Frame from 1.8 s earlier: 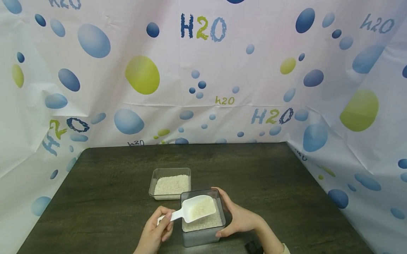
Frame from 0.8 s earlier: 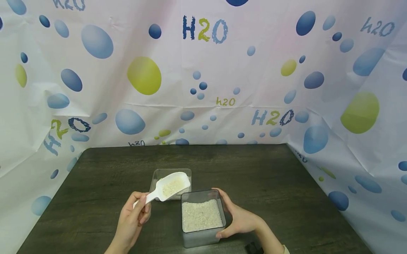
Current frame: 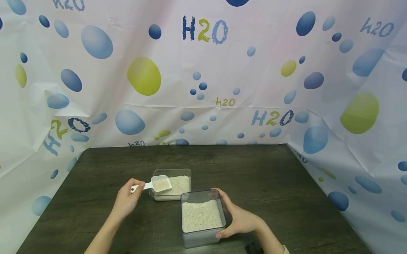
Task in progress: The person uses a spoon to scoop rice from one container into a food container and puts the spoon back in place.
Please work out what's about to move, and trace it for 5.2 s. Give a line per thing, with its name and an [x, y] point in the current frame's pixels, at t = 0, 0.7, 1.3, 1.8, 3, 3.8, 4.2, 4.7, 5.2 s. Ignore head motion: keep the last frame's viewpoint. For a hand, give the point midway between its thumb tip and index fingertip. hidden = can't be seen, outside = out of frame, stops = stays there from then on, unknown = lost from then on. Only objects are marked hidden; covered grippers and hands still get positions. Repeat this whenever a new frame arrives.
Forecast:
white plastic scoop: [155, 184] [150, 180] [155, 171] [182, 195] [190, 211] [195, 212] [192, 210] [191, 210] [174, 195]
left hand: [143, 184] [144, 178] [143, 174] [166, 192] [187, 210] [182, 209] [175, 211] [173, 215] [156, 202]

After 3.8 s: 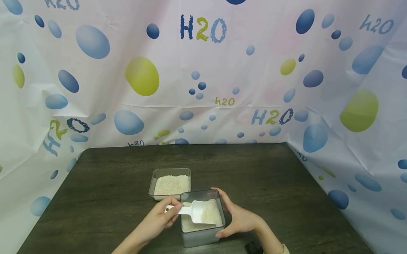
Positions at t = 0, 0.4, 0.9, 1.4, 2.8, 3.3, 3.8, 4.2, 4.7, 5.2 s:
white plastic scoop: [195, 212] [191, 210] [191, 210] [173, 194] [159, 185] [150, 183] [153, 177] [168, 183] [188, 201] [191, 208]
left hand: [181, 209] [175, 211] [173, 215] [156, 202] [148, 184] [142, 182] [141, 177] [153, 184] [178, 203] [186, 210]

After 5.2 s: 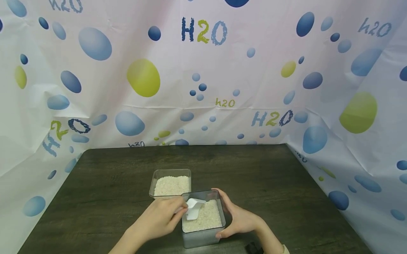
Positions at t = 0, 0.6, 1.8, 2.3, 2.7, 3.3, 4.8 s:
white plastic scoop: [191, 208] [191, 212] [190, 213] [187, 210] [163, 184] [163, 186] [162, 178]
left hand: [187, 210] [188, 211] [174, 217] [169, 216] [149, 192] [152, 186] [149, 177]

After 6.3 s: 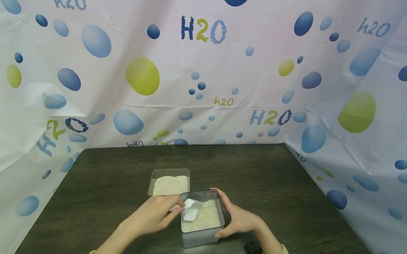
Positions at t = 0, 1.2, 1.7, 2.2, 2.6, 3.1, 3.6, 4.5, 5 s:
white plastic scoop: [188, 209] [197, 214] [193, 211] [188, 209] [189, 209] [178, 195] [159, 179] [155, 180] [149, 182]
left hand: [184, 209] [185, 210] [178, 212] [173, 213] [172, 213] [160, 200] [145, 184] [146, 177] [143, 179]

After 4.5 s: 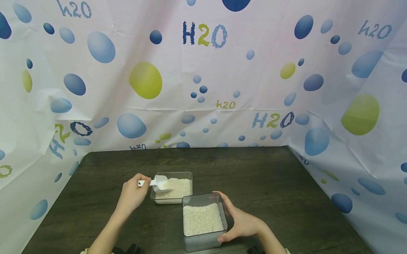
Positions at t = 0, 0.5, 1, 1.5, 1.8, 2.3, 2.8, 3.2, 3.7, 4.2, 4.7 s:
white plastic scoop: [157, 183] [152, 184] [155, 179] [182, 202] [189, 204] [193, 212] [194, 215] [196, 218] [198, 217] [190, 213] [187, 212]
left hand: [149, 180] [145, 181] [143, 180] [167, 202] [179, 208] [186, 212] [190, 213] [187, 212] [184, 214] [174, 214] [171, 216]

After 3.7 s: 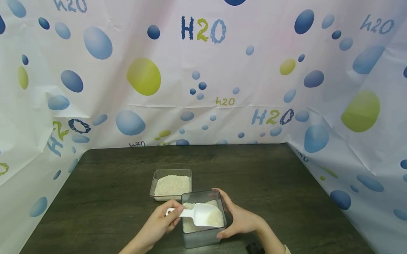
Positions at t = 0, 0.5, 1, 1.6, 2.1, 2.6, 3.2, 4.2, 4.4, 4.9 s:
white plastic scoop: [197, 214] [189, 210] [186, 210] [180, 202] [158, 179] [162, 181] [155, 181] [166, 176] [179, 190] [188, 201]
left hand: [183, 211] [173, 211] [170, 213] [164, 205] [144, 183] [151, 180] [147, 177] [149, 179] [162, 187] [182, 203]

